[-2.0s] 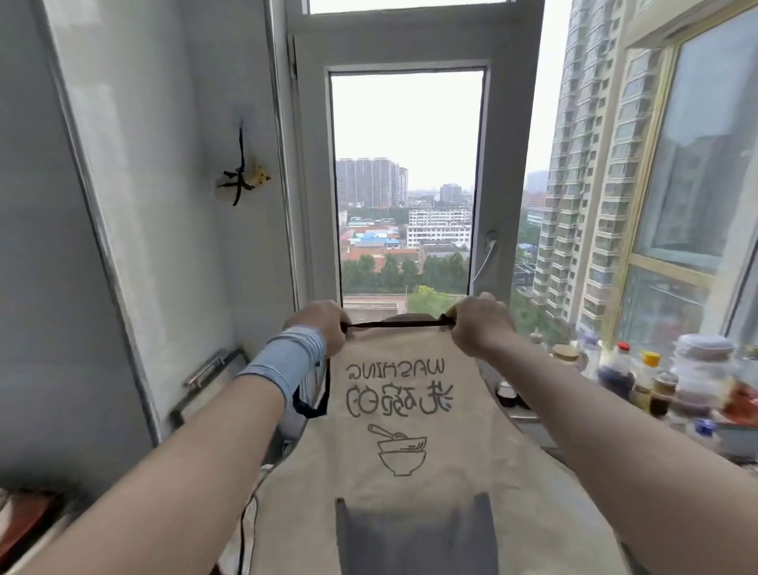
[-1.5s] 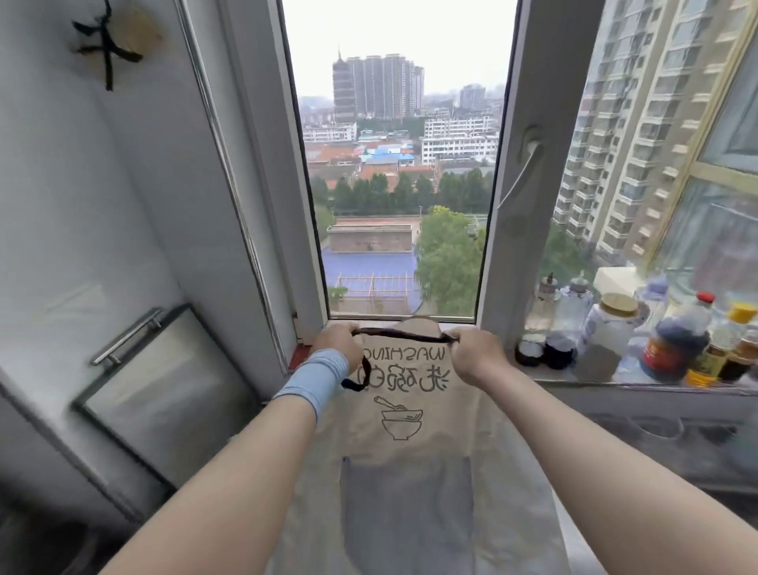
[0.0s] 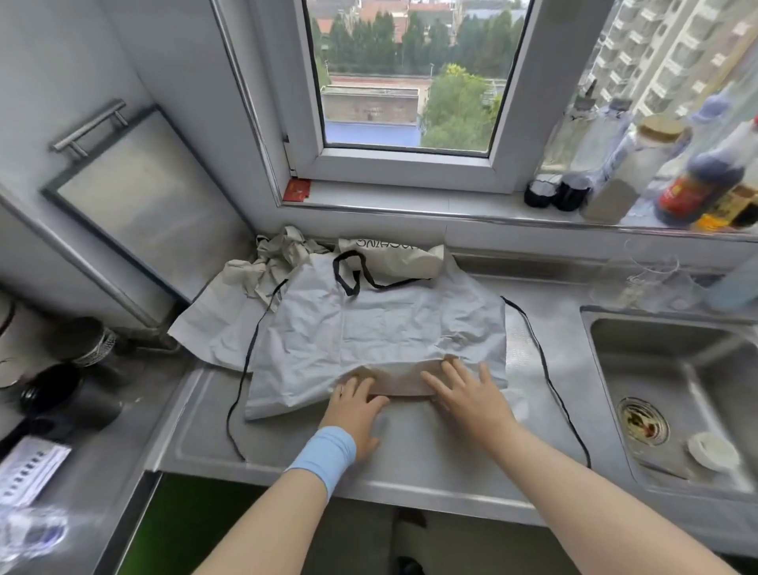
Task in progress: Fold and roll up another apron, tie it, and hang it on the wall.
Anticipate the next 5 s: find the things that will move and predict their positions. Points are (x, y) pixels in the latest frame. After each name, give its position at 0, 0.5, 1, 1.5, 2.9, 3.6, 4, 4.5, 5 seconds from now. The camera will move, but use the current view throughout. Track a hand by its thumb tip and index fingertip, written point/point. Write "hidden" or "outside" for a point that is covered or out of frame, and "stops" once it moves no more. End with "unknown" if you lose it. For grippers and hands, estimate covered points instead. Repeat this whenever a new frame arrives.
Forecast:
beige apron with WASHING print and dark pocket: (385, 332) (360, 317) (373, 339) (405, 410) (400, 428) (414, 388) (410, 393) (412, 393) (415, 382)
left hand: (377, 433)/(385, 392) (429, 396)/(398, 351) (300, 379)/(322, 365) (347, 476)/(359, 460) (343, 374)/(346, 363) (368, 332)/(374, 330) (356, 368)/(360, 371) (370, 323)/(377, 305) (382, 326)/(373, 292)
right hand: (470, 434)/(442, 385) (426, 337)/(430, 334) (483, 358)/(474, 366) (476, 482)/(477, 477) (404, 385)/(398, 369) (429, 321)/(430, 321) (419, 352)/(425, 354) (432, 326)/(426, 306) (433, 319)/(433, 291)

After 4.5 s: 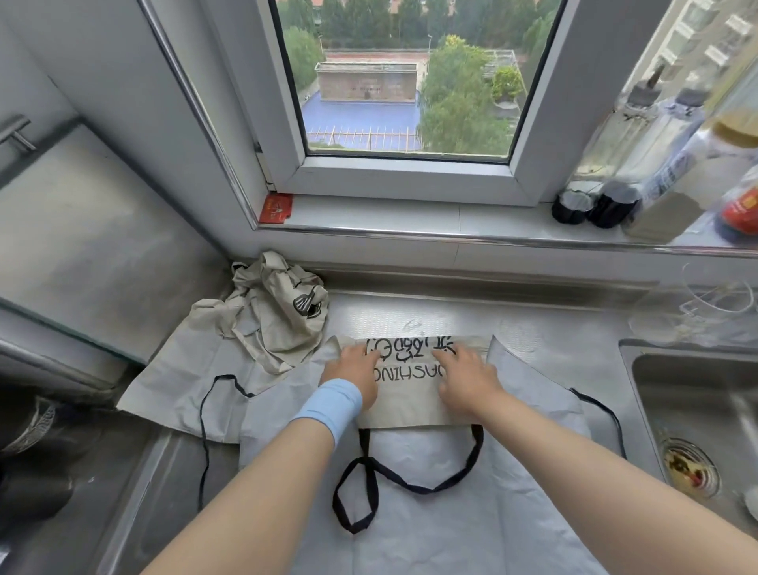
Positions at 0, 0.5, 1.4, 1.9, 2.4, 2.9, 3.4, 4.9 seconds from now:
beige apron with WASHING print and dark pocket: (420, 462) (423, 442) (442, 427) (451, 462) (441, 488) (471, 488) (509, 508) (466, 429)
left hand: (367, 378)/(376, 351) (383, 374)/(371, 330) (332, 360)/(336, 347) (293, 474)/(275, 469) (305, 484)/(284, 502) (332, 514)/(331, 462) (490, 545)/(476, 487) (367, 293)/(358, 269)
right hand: (443, 379)/(435, 350) (443, 364)/(443, 327) (403, 358)/(402, 329) (327, 470)/(335, 453) (316, 504)/(330, 471) (381, 518)/(374, 511) (506, 482)/(503, 479) (439, 311)/(420, 279)

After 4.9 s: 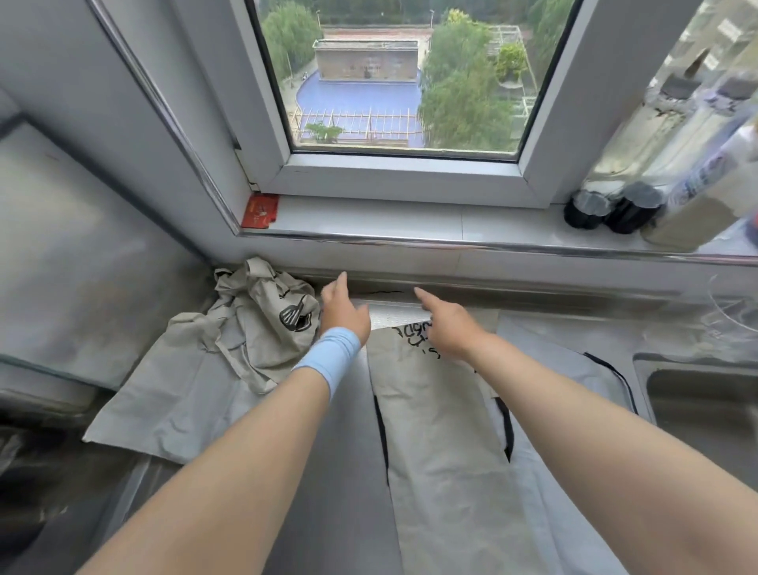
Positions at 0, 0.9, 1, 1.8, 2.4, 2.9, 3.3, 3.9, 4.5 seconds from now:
beige apron with WASHING print and dark pocket: (468, 456) (430, 456) (429, 457) (452, 479) (457, 519) (403, 538) (380, 498) (419, 489) (406, 464)
left hand: (361, 307)/(350, 279) (397, 397)/(372, 357) (392, 398)/(369, 354) (521, 544)/(502, 492) (561, 530)/(530, 506) (357, 551)/(364, 534) (336, 526)/(311, 491) (390, 428)/(391, 408) (344, 380)/(347, 383)
right hand: (439, 326)/(419, 290) (411, 393)/(414, 353) (420, 393)/(421, 353) (573, 511)/(596, 498) (552, 533)/(537, 521) (417, 520)/(389, 512) (413, 517)/(394, 478) (452, 405)/(436, 375) (368, 389)/(366, 397)

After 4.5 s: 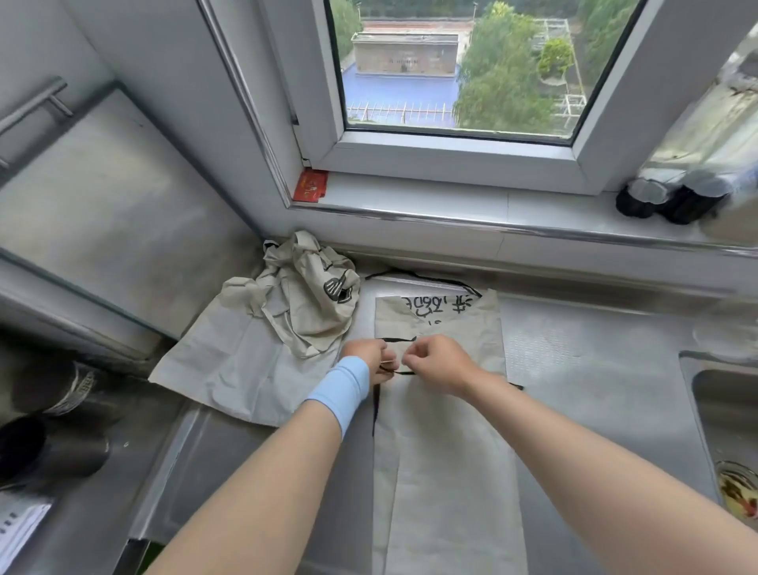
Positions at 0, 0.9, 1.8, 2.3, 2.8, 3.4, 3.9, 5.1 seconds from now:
beige apron with WASHING print and dark pocket: (441, 433) (453, 410) (428, 399) (433, 414) (424, 435) (433, 468) (426, 472) (443, 400)
left hand: (384, 350)/(388, 352) (463, 315)/(457, 306) (410, 354)/(398, 321) (409, 385)/(386, 341) (412, 438)/(407, 401) outside/(406, 534) outside/(409, 568) (429, 394)/(437, 371)
right hand: (407, 360)/(404, 367) (490, 346)/(479, 312) (442, 321)/(457, 287) (430, 339)/(440, 304) (432, 426)/(440, 396) outside/(428, 540) outside (488, 369)/(474, 363)

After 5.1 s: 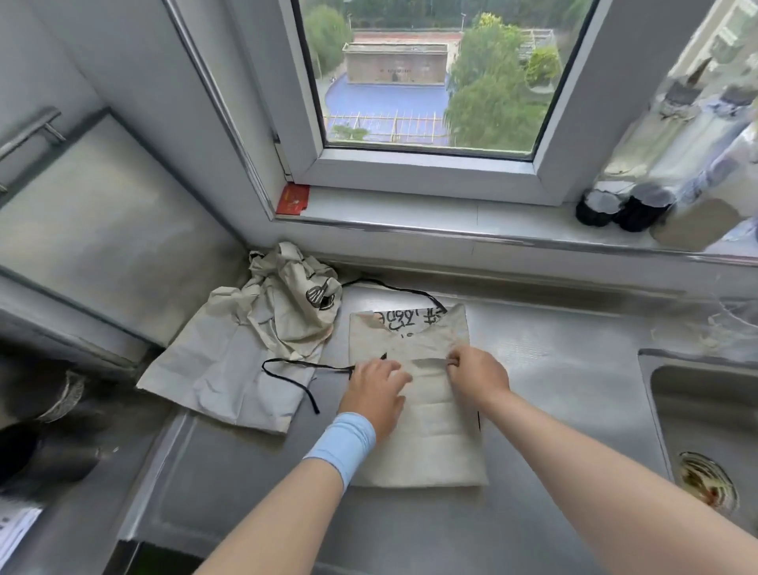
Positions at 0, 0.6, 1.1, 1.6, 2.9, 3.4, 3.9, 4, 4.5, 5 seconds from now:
beige apron with WASHING print and dark pocket: (417, 400) (411, 400) (411, 398) (412, 403) (425, 385) (425, 382) (415, 382) (415, 380) (418, 384) (417, 388)
left hand: (403, 394)/(411, 372) (392, 446)/(393, 409) (356, 464)/(369, 438) (373, 391)/(366, 374) (393, 395)/(405, 371) (390, 421)/(399, 384) (379, 389)/(368, 397) (380, 387)/(368, 390) (403, 407)/(402, 379) (391, 430)/(376, 430)
right hand: (459, 369)/(447, 364) (435, 459)/(432, 411) (456, 464)/(440, 465) (461, 379)/(464, 389) (451, 399)/(438, 372) (456, 432)/(445, 392) (458, 387)/(461, 388) (454, 381)/(461, 382) (449, 401)/(447, 388) (450, 411)/(461, 411)

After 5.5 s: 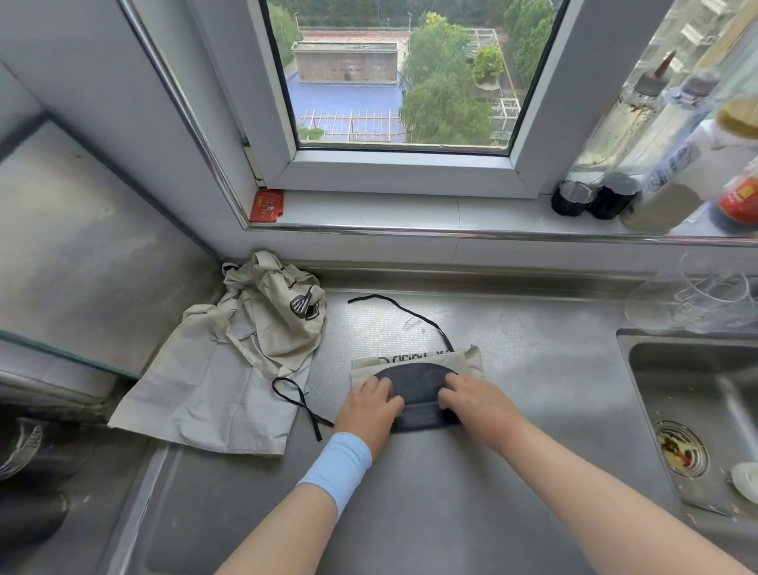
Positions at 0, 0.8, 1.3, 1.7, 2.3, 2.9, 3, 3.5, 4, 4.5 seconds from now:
beige apron with WASHING print and dark pocket: (416, 392) (412, 382) (415, 379) (410, 376) (411, 377) (413, 370) (415, 369) (416, 368) (413, 389) (387, 417)
left hand: (378, 417)/(386, 421) (375, 398)/(377, 383) (379, 420)/(390, 408) (378, 381)/(386, 378) (376, 417)/(378, 399) (378, 365)/(401, 350) (380, 382)/(394, 361) (378, 372)/(404, 349) (386, 392)/(397, 388) (373, 436)/(386, 433)
right hand: (467, 417)/(454, 410) (448, 383)/(454, 374) (448, 409)/(445, 399) (445, 374)/(440, 377) (441, 399)/(448, 391) (440, 363)/(434, 357) (447, 365)/(438, 368) (456, 370)/(444, 363) (435, 384)/(437, 386) (413, 412)/(423, 412)

